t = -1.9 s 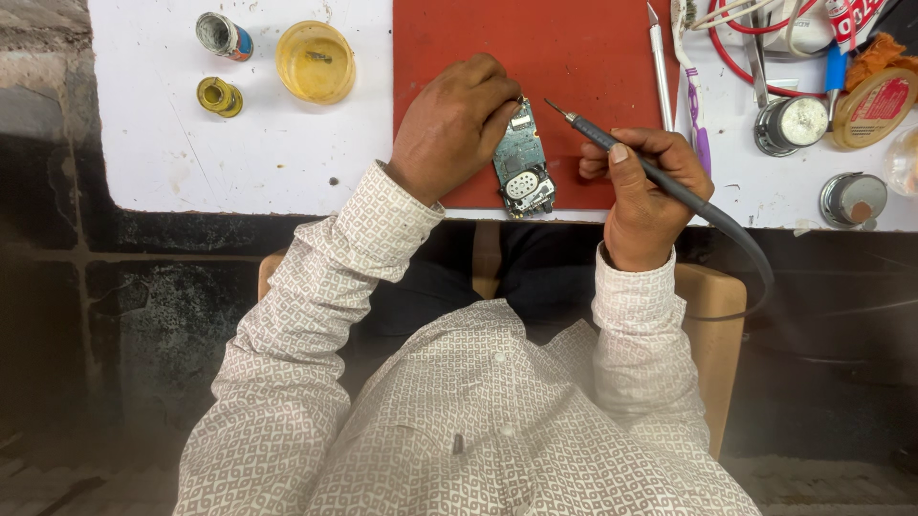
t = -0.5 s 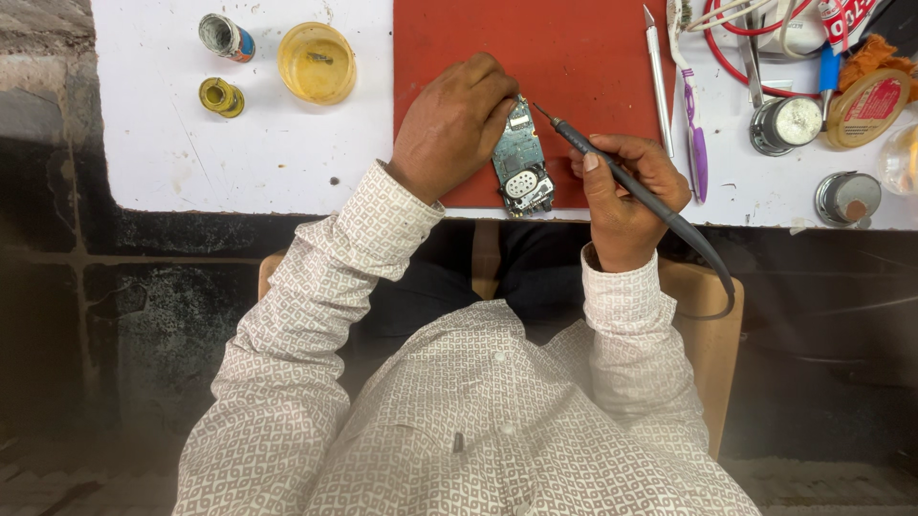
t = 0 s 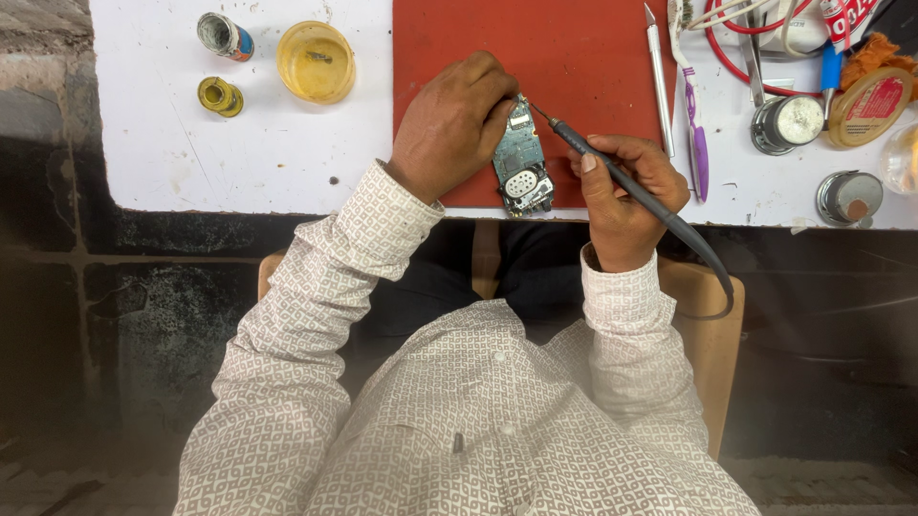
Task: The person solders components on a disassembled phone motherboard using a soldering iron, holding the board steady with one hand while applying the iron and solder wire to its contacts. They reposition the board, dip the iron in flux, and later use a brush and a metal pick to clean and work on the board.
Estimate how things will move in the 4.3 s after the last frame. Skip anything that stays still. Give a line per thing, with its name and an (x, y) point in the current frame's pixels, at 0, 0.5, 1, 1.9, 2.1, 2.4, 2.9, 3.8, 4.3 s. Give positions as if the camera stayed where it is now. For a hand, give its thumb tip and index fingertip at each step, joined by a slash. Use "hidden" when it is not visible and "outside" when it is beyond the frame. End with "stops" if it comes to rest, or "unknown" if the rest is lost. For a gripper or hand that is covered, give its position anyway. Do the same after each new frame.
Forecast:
grey soldering iron: (624, 181) (656, 162) (670, 143) (672, 155) (674, 155) (674, 155) (666, 161) (390, 157) (429, 94)
silver craft knife: (658, 79) (658, 79) (658, 79) (658, 79) (658, 79) (658, 79) (658, 79) (658, 79) (675, 67)
left hand: (512, 101)/(507, 96) (503, 100)/(508, 84) (451, 76)/(467, 53) (359, 107)/(268, 54) (350, 95)/(249, 57) (264, 132)/(224, 106) (431, 176)/(422, 177) (390, 142)/(404, 161) (486, 106)/(447, 107)
right hand: (586, 149)/(596, 141) (640, 140)/(629, 134) (684, 127)/(649, 133) (671, 132)/(660, 123) (671, 133)/(659, 123) (671, 132)/(659, 125) (659, 141)/(651, 126) (592, 285)/(598, 280) (683, 89)/(693, 59)

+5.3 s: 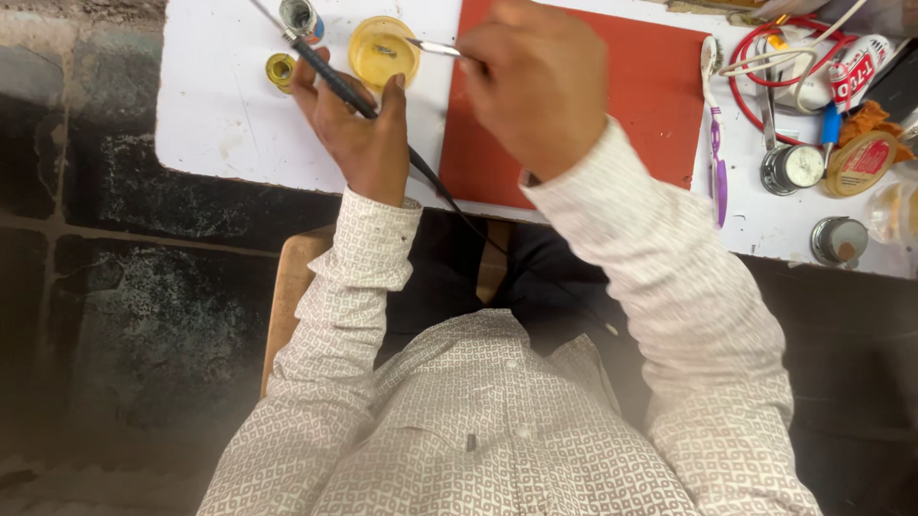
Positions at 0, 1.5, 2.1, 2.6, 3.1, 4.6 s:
grey soldering iron: (349, 95) (521, 81) (517, 85) (518, 84) (520, 84) (702, 230)
silver craft knife: (465, 54) (622, 162) (615, 161) (617, 162) (620, 158) (688, 107)
left hand: (403, 72)/(370, 78) (548, 109)/(515, 103) (542, 115)/(514, 108) (541, 116)/(515, 111) (542, 115)/(516, 110) (551, 131)/(541, 112)
right hand: (470, 60)/(472, 53) (623, 170)/(627, 163) (618, 170)/(619, 162) (617, 170)/(617, 165) (623, 173)/(623, 163) (711, 248)/(723, 231)

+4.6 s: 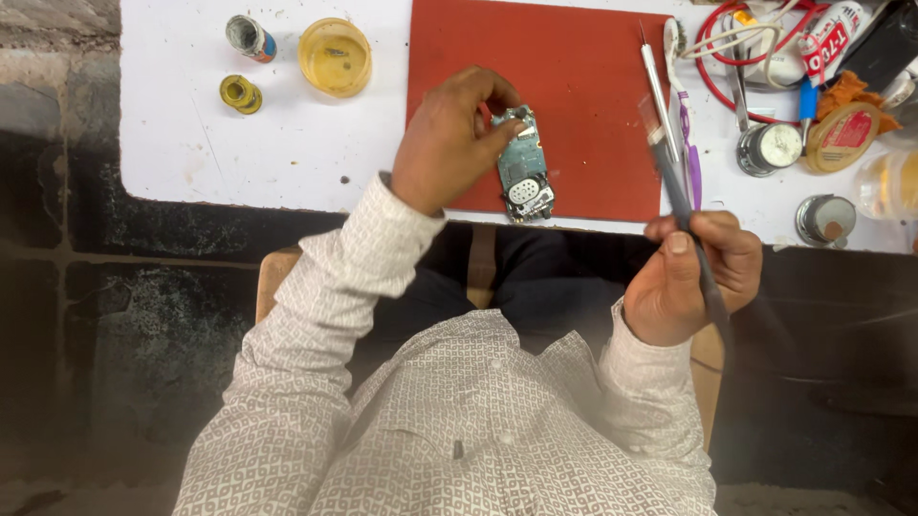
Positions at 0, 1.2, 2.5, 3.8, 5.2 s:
grey soldering iron: (684, 218) (618, 196) (565, 163) (614, 214) (595, 222)
green phone motherboard: (522, 163) (519, 172) (472, 145) (501, 158) (512, 187)
left hand: (523, 128)/(511, 109) (514, 124)/(513, 115) (468, 97)/(468, 85) (488, 119)/(492, 103) (510, 142)/(507, 131)
right hand: (693, 236)/(705, 217) (583, 171)/(596, 158) (536, 138)/(548, 126) (585, 184)/(596, 173) (561, 191)/(577, 181)

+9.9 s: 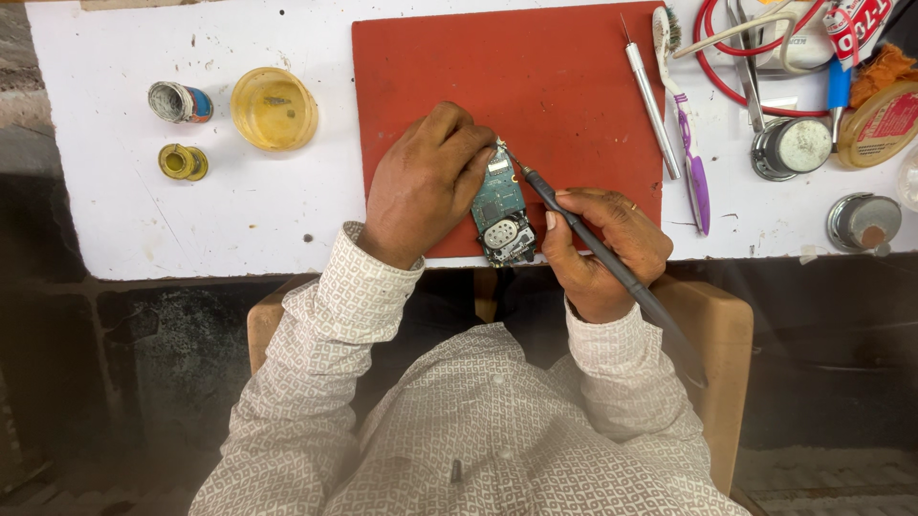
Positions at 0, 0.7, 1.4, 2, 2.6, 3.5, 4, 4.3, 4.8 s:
right hand: (550, 207)/(565, 195) (563, 204)/(576, 194) (563, 204)/(576, 194) (577, 200)/(590, 189) (576, 196)/(589, 185) (552, 201)/(564, 189) stops

